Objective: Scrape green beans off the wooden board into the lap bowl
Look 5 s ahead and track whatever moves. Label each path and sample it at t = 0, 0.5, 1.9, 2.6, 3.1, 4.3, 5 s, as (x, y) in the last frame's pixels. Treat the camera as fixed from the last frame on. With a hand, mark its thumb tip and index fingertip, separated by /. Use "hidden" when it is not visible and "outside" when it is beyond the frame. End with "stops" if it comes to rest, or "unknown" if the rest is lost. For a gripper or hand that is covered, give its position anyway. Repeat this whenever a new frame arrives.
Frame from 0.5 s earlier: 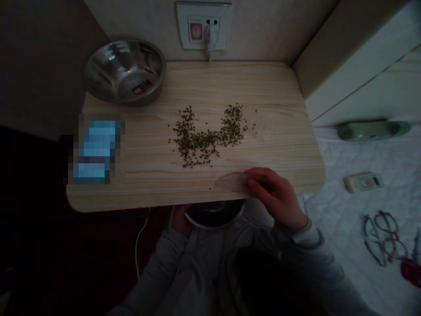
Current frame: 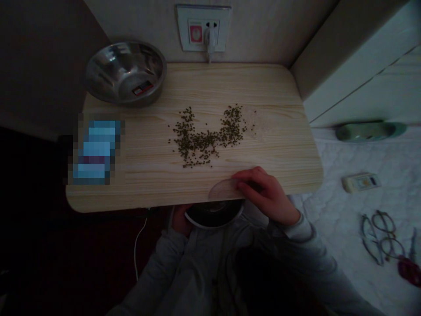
clear plastic protractor: (224, 190) (197, 155) (220, 182) (214, 173) (210, 193) (203, 175) (203, 174)
dark metal bowl with bright rim: (214, 214) (214, 214) (214, 214) (213, 215) (212, 215) (202, 218) (202, 219)
right hand: (242, 187)/(233, 178) (214, 155)/(204, 143) (240, 182)/(232, 172) (232, 174)/(225, 164) (226, 188)/(216, 181) (222, 177)/(214, 166) (224, 176)/(216, 164)

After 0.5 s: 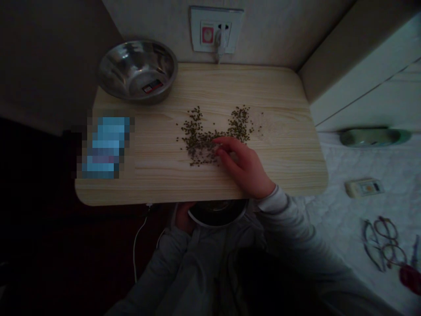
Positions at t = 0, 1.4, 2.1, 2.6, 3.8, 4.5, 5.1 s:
clear plastic protractor: (206, 153) (227, 181) (221, 171) (217, 191) (211, 173) (211, 172) (211, 181)
dark metal bowl with bright rim: (218, 213) (218, 213) (217, 214) (216, 214) (206, 216) stops
right hand: (223, 153)/(212, 142) (246, 182)/(238, 172) (239, 173)/(232, 163) (233, 187)/(223, 179) (230, 176)/(221, 165) (232, 175)/(223, 162) (230, 189)/(224, 175)

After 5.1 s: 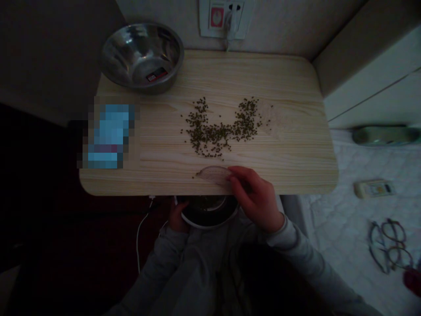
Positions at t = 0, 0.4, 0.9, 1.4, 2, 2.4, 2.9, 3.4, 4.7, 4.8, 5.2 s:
clear plastic protractor: (215, 175) (222, 172) (229, 165) (218, 170) (224, 171) (228, 166) (225, 169) (222, 163) (212, 176) stops
left hand: (188, 199)/(188, 195) (187, 200)/(187, 194) (186, 200)/(186, 197) (188, 202)/(187, 202) (188, 200)/(187, 195) (187, 200)/(187, 197) (187, 199)/(188, 196) (187, 200)/(186, 199) (184, 206)/(183, 204) stops
right hand: (235, 184)/(229, 169) (241, 181)/(238, 167) (248, 177)/(246, 162) (238, 181)/(232, 165) (243, 181)/(239, 166) (247, 176)/(244, 161) (244, 178)/(241, 164) (241, 174)/(238, 159) (232, 181)/(225, 168) stops

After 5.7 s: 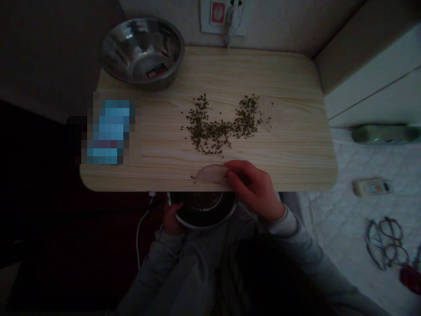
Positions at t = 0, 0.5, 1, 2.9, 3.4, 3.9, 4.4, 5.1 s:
clear plastic protractor: (212, 174) (210, 175) (207, 168) (240, 139) (221, 150) (221, 158) (209, 164) (210, 170)
right hand: (232, 178)/(223, 166) (230, 180)/(222, 168) (227, 173)/(220, 160) (257, 145)/(254, 132) (241, 153)/(234, 141) (242, 162)/(235, 150) (228, 165)/(220, 154) (229, 170)/(220, 160)

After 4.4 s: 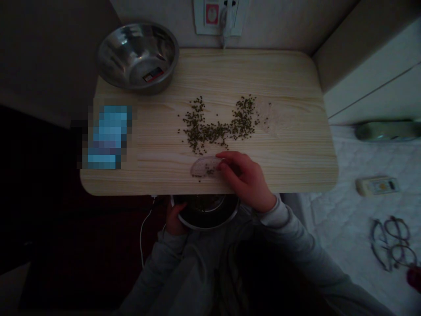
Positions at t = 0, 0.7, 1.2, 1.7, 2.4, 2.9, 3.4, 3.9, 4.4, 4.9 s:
clear plastic protractor: (206, 167) (207, 173) (210, 174) (209, 176) (213, 172) (211, 177) (213, 175) (215, 180) (214, 180) (218, 165)
left hand: (184, 201)/(184, 193) (184, 201)/(185, 193) (186, 205)/(184, 202) (184, 201)/(185, 195) (185, 201)/(185, 196) (185, 200)/(185, 196) (185, 202)/(185, 198) (190, 207)/(186, 205) (187, 202)/(186, 200) (186, 200)/(186, 197)
right hand: (224, 168)/(217, 157) (226, 173)/(217, 163) (228, 172)/(219, 162) (227, 175)/(218, 165) (231, 171)/(222, 162) (228, 175)/(218, 166) (231, 172)/(222, 164) (231, 175)/(222, 167) (230, 176)/(220, 168) (238, 165)/(231, 155)

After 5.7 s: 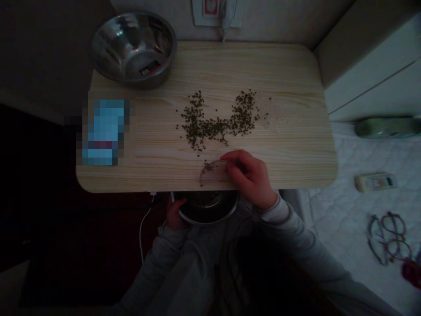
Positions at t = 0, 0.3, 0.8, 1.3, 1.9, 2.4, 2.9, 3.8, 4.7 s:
clear plastic protractor: (214, 172) (216, 175) (227, 157) (224, 165) (223, 171) (223, 173) (235, 180) (232, 183) (225, 182)
right hand: (231, 169)/(222, 161) (230, 170)/(221, 163) (247, 159)/(242, 148) (244, 166)/(237, 155) (243, 169)/(235, 161) (242, 171)/(234, 163) (255, 179)/(248, 170) (253, 187)/(247, 176) (246, 192)/(241, 179)

